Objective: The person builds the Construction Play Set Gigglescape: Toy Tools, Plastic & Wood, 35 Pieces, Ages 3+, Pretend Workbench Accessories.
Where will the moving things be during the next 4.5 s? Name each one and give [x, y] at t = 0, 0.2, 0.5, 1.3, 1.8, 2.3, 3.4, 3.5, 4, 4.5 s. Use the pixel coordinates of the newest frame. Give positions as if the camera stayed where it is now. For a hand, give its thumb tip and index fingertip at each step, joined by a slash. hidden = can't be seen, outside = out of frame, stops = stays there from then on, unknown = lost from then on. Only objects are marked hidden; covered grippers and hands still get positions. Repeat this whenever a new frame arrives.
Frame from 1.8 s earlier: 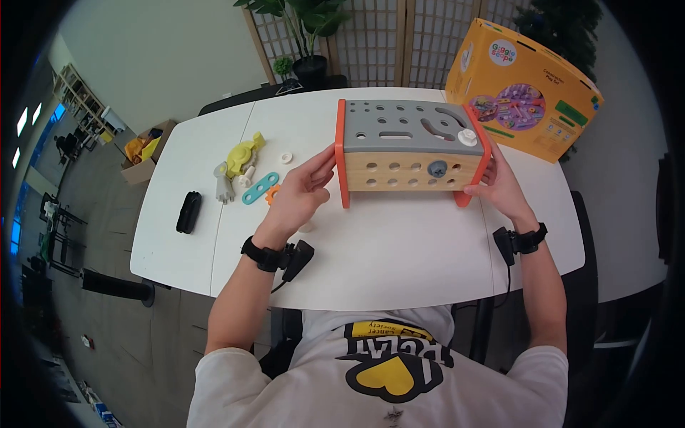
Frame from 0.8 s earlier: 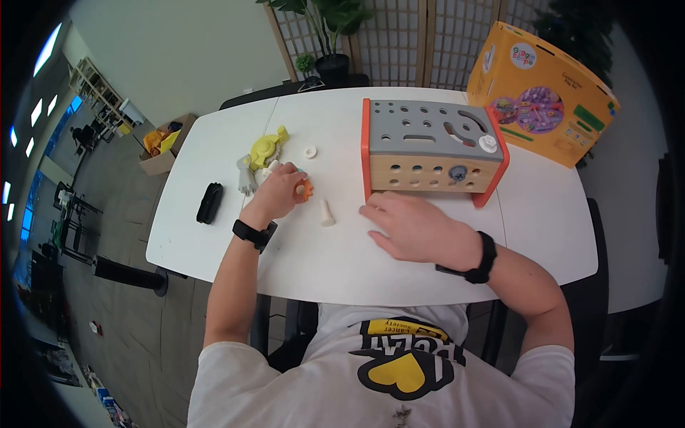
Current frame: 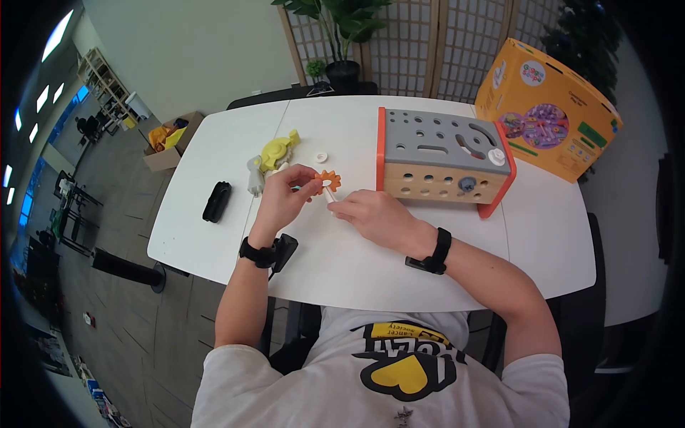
wooden toy workbench with red sides: [442, 157] [442, 157] [442, 157] [442, 157] [442, 157] [442, 157] [442, 157] [442, 157] [423, 160] [409, 165]
orange toy gear: [329, 181] [339, 181] [363, 190] [441, 199] [444, 186] [446, 184] [416, 199] stops
white toy bolt: [331, 198] [339, 193] [362, 191] [438, 196] [438, 190] [441, 190] [420, 207] stops
yellow toy circular saw: [274, 154] [274, 154] [274, 154] [274, 154] [274, 154] [274, 154] [274, 154] [274, 154] [265, 144] [335, 94]
left hand: [318, 182]/[317, 179] [326, 183]/[326, 180] [348, 193]/[348, 187] [420, 204]/[417, 188] [427, 200]/[446, 154] [429, 196]/[445, 154] [259, 153]/[249, 135] [256, 169]/[242, 147] [254, 164]/[244, 150] [317, 111]/[314, 80]
right hand: [343, 218]/[335, 210] [347, 212]/[340, 199] [364, 206]/[370, 183] [431, 211]/[438, 193] [434, 196]/[437, 182] [447, 194]/[441, 180] [503, 150]/[500, 137] [495, 154]/[491, 141] [478, 154]/[471, 144] [467, 155]/[458, 145]

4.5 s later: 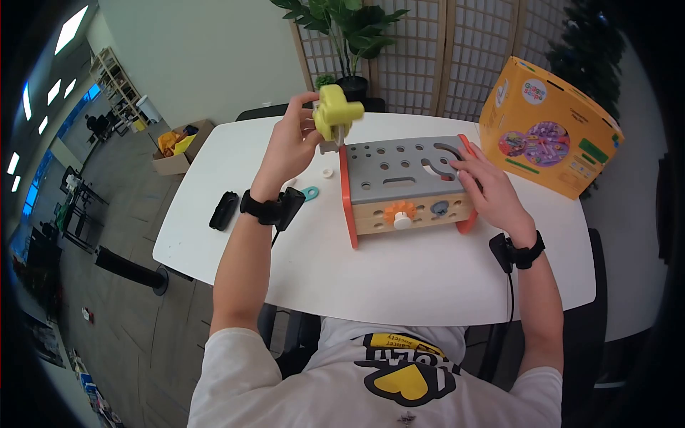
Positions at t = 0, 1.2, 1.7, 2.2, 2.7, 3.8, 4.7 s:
wooden toy workbench with red sides: [408, 184] [407, 188] [420, 190] [423, 194] [422, 193] [428, 182] [424, 188]
yellow toy circular saw: [335, 116] [351, 133] [373, 129] stops
white toy bolt: [284, 187] [284, 187] [284, 187] [322, 183] [357, 181] hidden [358, 193]
left hand: [318, 130]/[317, 100] [350, 144]/[348, 111] [286, 188]/[278, 179] [318, 192]/[318, 182] [355, 194]/[356, 171] [363, 195]/[355, 157] [329, 173]/[326, 165]
right hand: [463, 175]/[456, 165] [465, 175]/[457, 167] [478, 174]/[468, 166] [484, 173]/[474, 166] [485, 173]/[475, 165] [504, 193]/[487, 185] [499, 188]/[494, 172]

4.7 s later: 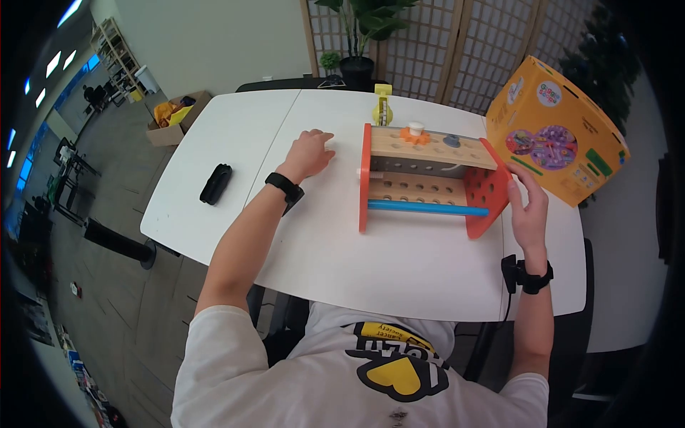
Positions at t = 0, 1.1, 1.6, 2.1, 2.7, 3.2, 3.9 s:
white toy bolt: [361, 173] hidden [374, 175] stops
white toy nut: hidden [397, 177] [390, 187] [386, 183] stops
left hand: [332, 151]/[330, 142] [401, 194]/[399, 157] [356, 164]/[359, 166] [360, 175]/[359, 174] [364, 179]/[363, 176] stops
right hand: [510, 184]/[505, 168] [407, 179]/[401, 167] [397, 188]/[396, 180] [391, 183]/[389, 176] stops

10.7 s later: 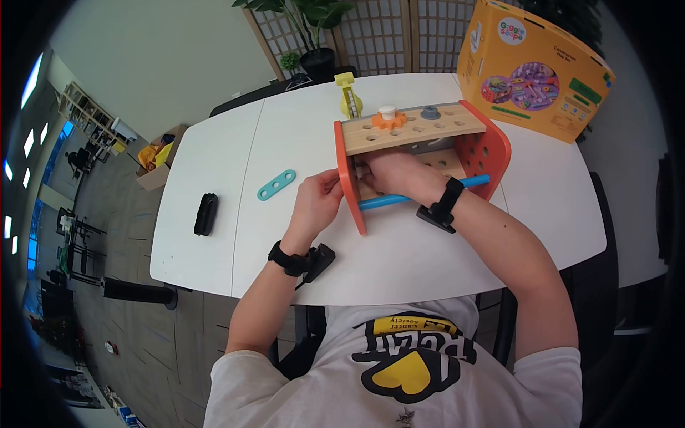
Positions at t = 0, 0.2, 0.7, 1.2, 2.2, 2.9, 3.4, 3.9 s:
wooden toy workbench with red sides: [418, 156] [418, 156] [419, 156] [419, 155] [419, 158] [411, 130] [409, 131] [404, 129]
white toy bolt: [356, 170] [357, 171] [357, 172] [357, 172] [332, 122] [332, 122] [332, 122] hidden
teal three-hole strip: [276, 185] [276, 185] [276, 185] [276, 185] [276, 185] [276, 185] [277, 183] [320, 128]
left hand: [344, 182]/[347, 175] [344, 183]/[347, 175] [344, 183]/[348, 174] [344, 184]/[349, 173] [344, 137]/[348, 150] [350, 180]/[344, 132] [275, 189]/[276, 171] [309, 145]/[313, 123]
right hand: [369, 177]/[365, 169] [373, 182]/[367, 173] [373, 181]/[365, 170] [369, 178]/[365, 170] [473, 95]/[469, 119] [476, 143]/[476, 110] [477, 151]/[474, 117] [470, 144]/[464, 115]

